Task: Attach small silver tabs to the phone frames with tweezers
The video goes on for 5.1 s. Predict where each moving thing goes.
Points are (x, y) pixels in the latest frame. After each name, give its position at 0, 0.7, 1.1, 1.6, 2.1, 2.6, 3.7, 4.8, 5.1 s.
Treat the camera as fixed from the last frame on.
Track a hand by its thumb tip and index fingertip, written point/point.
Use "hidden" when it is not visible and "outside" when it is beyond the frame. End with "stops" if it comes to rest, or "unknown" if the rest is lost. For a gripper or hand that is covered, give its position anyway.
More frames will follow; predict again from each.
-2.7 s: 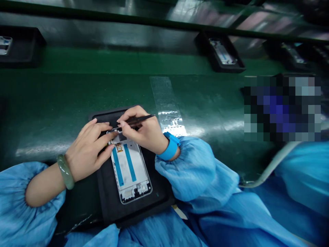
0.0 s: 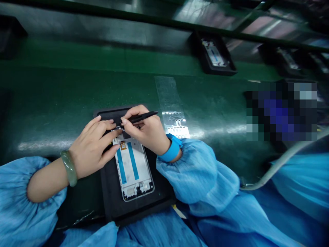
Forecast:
black tweezers: (138, 119) (141, 116) (136, 123) (144, 115) (232, 106) (213, 121) (206, 118) (184, 61) (186, 75)
black tray with phone frame: (135, 165) (135, 165) (135, 165) (135, 165) (127, 159) (78, 58) (61, 33) stops
black tray with phone frame: (213, 54) (213, 54) (213, 54) (213, 54) (213, 54) (213, 54) (213, 54) (190, 42) (144, 87)
left hand: (116, 145)/(121, 131) (115, 144)/(121, 131) (116, 145)/(120, 132) (115, 144)/(120, 135) (175, 165)/(152, 151) (98, 72)/(85, 82) (173, 143)/(178, 132) (148, 93)/(150, 85) (117, 86)/(117, 73)
right hand: (124, 121)/(125, 121) (127, 118)/(128, 118) (125, 122)/(124, 124) (129, 118)/(131, 118) (212, 98)/(212, 98) (203, 115)/(200, 117) (194, 114)/(196, 116) (187, 64)/(183, 60) (154, 115)/(149, 116)

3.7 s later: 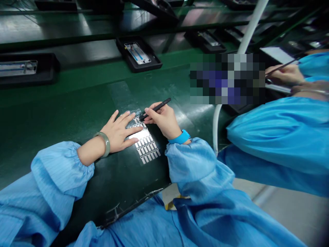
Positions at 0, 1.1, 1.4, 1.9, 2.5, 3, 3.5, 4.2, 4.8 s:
black tweezers: (156, 109) (127, 68) (124, 80) (112, 135) (87, 133) (89, 135) (87, 125) stops
black tray with phone frame: (138, 54) (121, 56) (88, 102) (102, 166) (103, 172) stops
small silver tab: (138, 119) hidden hidden (98, 168) (70, 147) (73, 152) (76, 147) stops
left hand: (138, 140)/(142, 128) (99, 104)/(102, 96) (67, 107)/(67, 95) (69, 133)/(71, 123) (73, 154)/(75, 156) (72, 156)/(73, 161) (76, 168)/(76, 157) stops
right hand: (145, 109)/(149, 110) (129, 69)/(127, 67) (108, 121)/(108, 123) (103, 125)/(97, 145) (77, 136)/(82, 132) (74, 144)/(79, 138) (71, 134)/(80, 131) (73, 137)/(80, 133) (74, 137)/(79, 133)

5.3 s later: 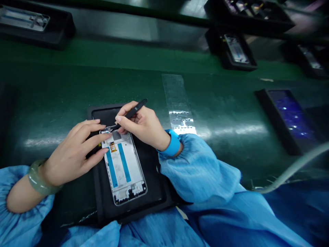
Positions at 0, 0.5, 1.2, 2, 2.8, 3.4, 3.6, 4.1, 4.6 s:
black tweezers: (132, 113) (133, 118) (135, 111) (127, 129) (126, 126) (125, 124) (121, 120) (124, 120) (126, 112)
right hand: (116, 120)/(120, 117) (116, 122)/(119, 120) (117, 119)/(121, 112) (116, 127)/(113, 128) (113, 127)/(111, 128) (111, 126)/(110, 126) (109, 123)/(108, 124) (111, 123)/(110, 124) (114, 119)/(115, 118)

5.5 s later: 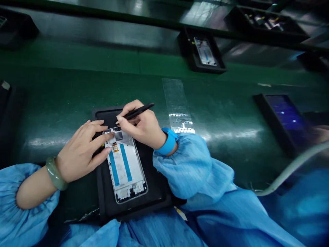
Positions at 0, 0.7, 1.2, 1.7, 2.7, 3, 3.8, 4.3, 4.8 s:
black tweezers: (136, 113) (226, 107) (209, 120) (205, 119) (201, 119) (203, 120) (215, 117) (205, 117) (212, 116)
black tray with phone frame: (131, 163) (122, 162) (84, 78) (102, 37) (102, 37) (102, 37) (48, 31) (31, 26) (31, 26)
black tray with phone frame: (204, 51) (204, 51) (204, 51) (204, 51) (204, 51) (204, 51) (204, 51) (204, 51) (183, 37)
small silver tab: hidden hidden (175, 124) (175, 124) (175, 124) (175, 124) (189, 120) (179, 120) (184, 119)
left hand: (107, 148)/(113, 136) (166, 155)/(145, 145) (120, 88)/(109, 92) (141, 99)/(141, 88) (166, 146)/(172, 135) (166, 145)/(172, 135) (67, 57)/(57, 49) (128, 66)/(129, 56) (158, 59)/(155, 50)
right hand: (118, 118)/(121, 117) (199, 104)/(205, 103) (196, 116)/(199, 119) (193, 116)/(196, 119) (190, 115)/(193, 118) (189, 116)/(194, 118) (203, 112)/(208, 117) (199, 112)/(199, 113) (207, 110)/(205, 112)

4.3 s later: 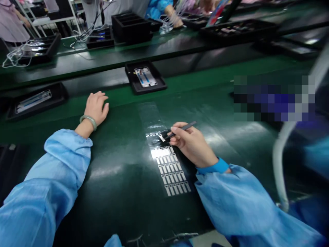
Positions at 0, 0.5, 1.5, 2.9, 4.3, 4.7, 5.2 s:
black tweezers: (180, 130) (186, 128) (157, 144) (123, 146) (124, 149) (124, 149) (127, 137)
black tray with phone frame: (145, 77) (143, 76) (115, 201) (116, 191) stops
small silver tab: (161, 137) (165, 136) (133, 150) (105, 159) stops
left hand: (108, 104)/(108, 97) (133, 91)/(129, 86) outside (101, 178)/(103, 168) (100, 178)/(103, 167) (100, 178)/(107, 165) (102, 176)/(108, 165)
right hand: (172, 128)/(175, 127) (177, 124)/(180, 126) (145, 147)/(148, 143) (106, 155)/(113, 151) (107, 158)/(112, 154) (108, 156)/(112, 154) (109, 143)/(116, 141)

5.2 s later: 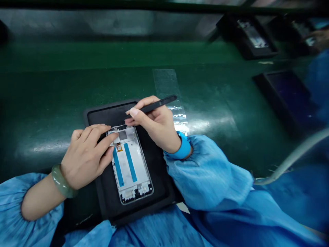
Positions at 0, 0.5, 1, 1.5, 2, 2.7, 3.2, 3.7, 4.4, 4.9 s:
black tweezers: (153, 106) (143, 109) (138, 115) (135, 117) (135, 117) (137, 120) (137, 121) (134, 125) (138, 115) (136, 124)
right hand: (129, 111)/(135, 110) (123, 116)/(127, 113) (122, 122)/(123, 119) (120, 122)/(121, 119) (122, 122)/(121, 121) (121, 125)/(121, 124) (120, 126)/(120, 124) (118, 127)/(119, 126) (120, 121)/(124, 120) (122, 124)/(121, 125)

